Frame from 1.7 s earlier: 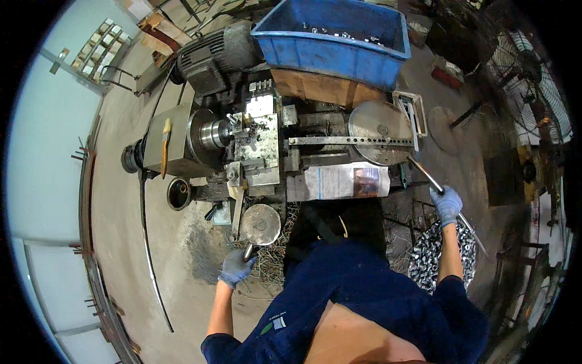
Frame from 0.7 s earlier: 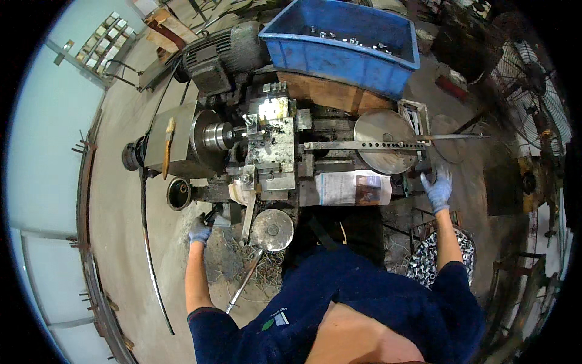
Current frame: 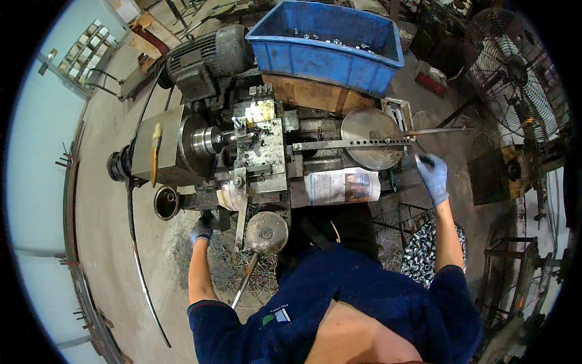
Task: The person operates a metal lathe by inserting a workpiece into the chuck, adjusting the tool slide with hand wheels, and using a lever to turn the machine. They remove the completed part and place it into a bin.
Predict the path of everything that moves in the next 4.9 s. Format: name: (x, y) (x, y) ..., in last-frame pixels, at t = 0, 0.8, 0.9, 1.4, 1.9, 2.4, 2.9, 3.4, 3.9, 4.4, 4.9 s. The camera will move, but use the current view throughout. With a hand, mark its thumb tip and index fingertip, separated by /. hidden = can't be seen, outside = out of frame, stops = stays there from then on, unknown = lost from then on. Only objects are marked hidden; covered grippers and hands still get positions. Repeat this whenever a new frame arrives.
long bent steel clamping lever: (136, 258) (148, 257) (152, 258) (149, 250) (146, 238) (139, 204) (139, 224) (149, 223) (156, 288) stops
small metal workpiece: (228, 136) (231, 108) (232, 102) (234, 83) hidden hidden hidden hidden hidden hidden hidden
small metal workpiece: hidden hidden hidden hidden hidden hidden (425, 218) (438, 193) (286, 177) (256, 177) (220, 139)
left hand: (208, 224)/(204, 224) (157, 269)/(159, 280) (166, 271)/(167, 281) (161, 256)/(161, 256) (155, 247)/(156, 248) (152, 232)/(153, 234) (146, 236)/(147, 238) (147, 231)/(143, 227) (272, 171)/(290, 168) (251, 174)/(258, 181) (170, 231)/(168, 224)
right hand: (412, 157)/(417, 156) (221, 164)/(217, 145) (221, 165)/(220, 144) (230, 91)/(255, 84) (395, 68)/(402, 61) (441, 218)/(445, 223) (425, 217)/(432, 219) (434, 192)/(434, 198) (301, 217)/(291, 196) (265, 229)/(257, 197) (222, 168)/(228, 145)

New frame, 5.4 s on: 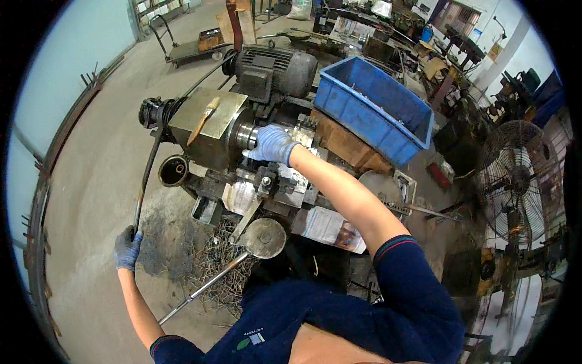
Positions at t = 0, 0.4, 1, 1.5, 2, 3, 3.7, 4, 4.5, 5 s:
long bent steel clamping lever: (137, 218) (136, 216) (116, 202) (132, 205) (140, 206) stops
steel carriage feed lever: (436, 214) (436, 214) (436, 214) (436, 214) (436, 214) (420, 261) (417, 262) (429, 206) stops
steel cross-slide lever with round disc: (215, 278) (215, 278) (215, 278) (215, 278) (215, 278) (228, 262) (225, 264) (231, 263) (219, 275) (219, 275)
lathe tool slide: (293, 177) (293, 177) (293, 177) (293, 177) (293, 177) (290, 165) (294, 165) (293, 168) stops
left hand: (137, 234)/(131, 231) (141, 231)/(135, 230) (115, 216)/(114, 218) (136, 213)/(130, 209) (195, 210)/(196, 205) (237, 267)/(231, 261) (232, 268)/(227, 263) (237, 269)/(233, 265) (190, 213)/(183, 205) (203, 213)/(195, 211)
right hand: (244, 158)/(259, 145) (236, 140)/(250, 138) (238, 145)/(254, 141) (271, 155)/(283, 145) (408, 209)/(411, 211) (406, 246)/(414, 251) (406, 248)/(413, 251) (421, 205)/(431, 201) (394, 241)/(408, 238) (398, 230)/(403, 231)

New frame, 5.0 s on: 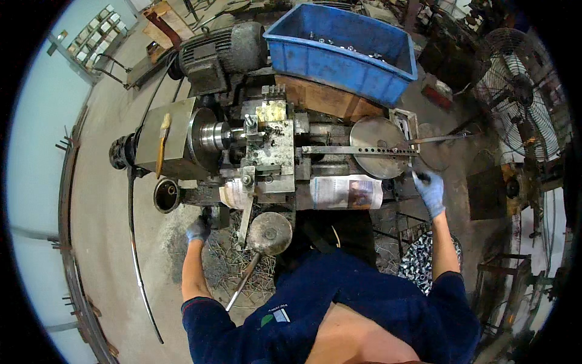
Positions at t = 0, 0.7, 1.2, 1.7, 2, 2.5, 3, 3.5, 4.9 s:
long bent steel clamping lever: (135, 255) (131, 271) (147, 257) (143, 245) (143, 232) (137, 194) (143, 220) (166, 252) (166, 252)
small metal workpiece: (236, 134) (222, 138) (242, 103) (266, 65) hidden hidden hidden hidden hidden
small metal workpiece: hidden hidden hidden hidden hidden hidden hidden (395, 185) (237, 181)
left hand: (212, 220)/(205, 221) (129, 267)/(127, 266) (153, 264)/(159, 275) (156, 255)/(157, 258) (151, 245)/(151, 246) (158, 236)/(158, 241) (155, 231)/(155, 235) (219, 182)/(224, 175) (232, 176)/(236, 186)
right hand: (411, 174)/(417, 173) (225, 148)/(232, 126) (225, 164)/(217, 142) (265, 73)/(288, 61) (349, 41)/(362, 41) (462, 208)/(465, 219) (436, 229)/(443, 229) (399, 202)/(398, 186) (249, 222)/(245, 197)

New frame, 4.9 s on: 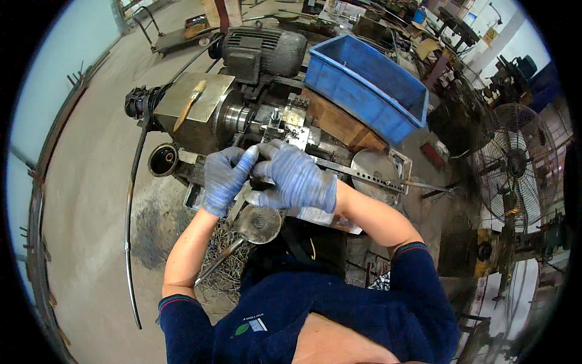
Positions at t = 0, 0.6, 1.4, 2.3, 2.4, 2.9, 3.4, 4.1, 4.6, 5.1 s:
long bent steel clamping lever: (127, 227) (128, 224) (118, 204) stops
steel carriage feed lever: (431, 187) (431, 187) (431, 187) (431, 187) (431, 185) (425, 205) (414, 257) (425, 190) (432, 189) (432, 189)
short black switch handle: hidden hidden hidden (180, 193) (184, 194) (198, 190) (198, 190) (198, 190) (185, 194) (194, 193)
lathe tool slide: (289, 135) (289, 135) (289, 135) (289, 135) (289, 135) (274, 149) (278, 146) (288, 145) (284, 151) (284, 151)
small metal workpiece: (256, 159) (249, 120) (257, 125) stops
left hand: (256, 151)/(252, 163) (126, 222)/(122, 224) (118, 218)/(114, 218) (187, 196)/(184, 194) (184, 196)/(181, 194) (207, 248)/(205, 240) (222, 256)/(221, 251) (230, 256)/(221, 257) (190, 196)/(182, 190) (197, 196)/(191, 196)
right hand: (256, 197)/(259, 175) (242, 145)/(258, 131) (236, 118)/(253, 116) (396, 169)/(401, 169) (408, 177)/(416, 174) (418, 204)/(428, 202) (403, 239)/(410, 243) (418, 188)/(430, 184) (388, 228)/(398, 226) (395, 202)/(400, 202)

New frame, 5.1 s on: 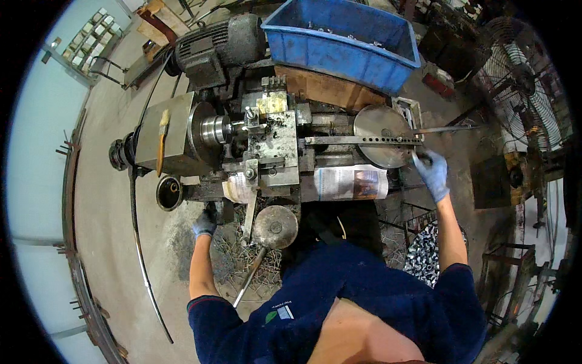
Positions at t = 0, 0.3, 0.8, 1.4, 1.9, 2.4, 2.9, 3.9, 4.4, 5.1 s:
long bent steel clamping lever: (140, 255) (140, 255) (155, 250) (147, 236) (153, 228) (153, 228) (148, 244) (156, 266) (136, 254) (144, 262)
small metal workpiece: (237, 126) (237, 126) (276, 83) (330, 35) hidden hidden hidden hidden hidden hidden
small metal workpiece: hidden hidden hidden hidden hidden hidden (471, 207) (225, 126) (237, 128) (237, 128)
left hand: (215, 211)/(209, 213) (173, 210)/(169, 209) (162, 261)/(165, 271) (161, 249)/(162, 249) (157, 247)/(159, 250) (158, 246)/(159, 249) (155, 248)/(156, 251) (171, 272)/(169, 275) (144, 266)/(142, 265) (209, 225)/(204, 223)
right hand: (412, 156)/(416, 154) (277, 134)/(281, 112) (232, 157)/(227, 138) (323, 42)/(342, 32) (455, 112)/(460, 106) (436, 217)/(442, 221) (479, 210)/(471, 204) (218, 152)/(234, 129) (198, 130)/(217, 123) (348, 103)/(358, 99)

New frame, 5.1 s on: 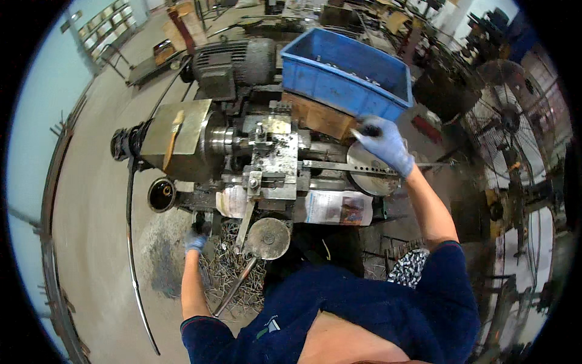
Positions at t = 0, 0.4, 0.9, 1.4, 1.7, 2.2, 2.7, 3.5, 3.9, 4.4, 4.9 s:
long bent steel clamping lever: (131, 259) (131, 259) (131, 259) (131, 259) (131, 259) (131, 259) (131, 259) (131, 259) (135, 237) (141, 240) (138, 227)
steel carriage feed lever: (431, 164) (433, 163) (435, 185) (431, 227) (432, 226) (430, 161) (441, 169) stops
short black switch handle: (200, 222) (186, 227) (195, 222) (195, 222) (195, 222) (195, 222) (194, 219) hidden hidden hidden hidden
lathe tool slide: (275, 157) (275, 157) (272, 157) (271, 158) (275, 158) (303, 150) (303, 158) stops
small metal workpiece: (240, 141) (240, 141) (240, 141) (240, 141) (240, 141) (240, 141) (240, 141) (240, 141) (277, 117) (322, 91) (361, 72)
left hand: (194, 235)/(189, 233) (189, 233)/(184, 229) (242, 279)/(236, 272) (236, 279)/(238, 269) (238, 280)/(234, 274) (242, 276)/(239, 276) (200, 221)/(189, 217) (172, 227)/(170, 226) (130, 259)/(129, 268) (147, 250)/(147, 252) (142, 241)/(142, 240)
right hand: (347, 132)/(356, 129) (418, 164)/(424, 155) (422, 186)/(430, 184) (413, 222)/(421, 223) (413, 219)/(422, 220) (413, 166)/(425, 155) (395, 216)/(400, 216) (303, 155)/(307, 140) (231, 168)/(230, 150) (238, 164)/(241, 148) (358, 73)/(371, 73)

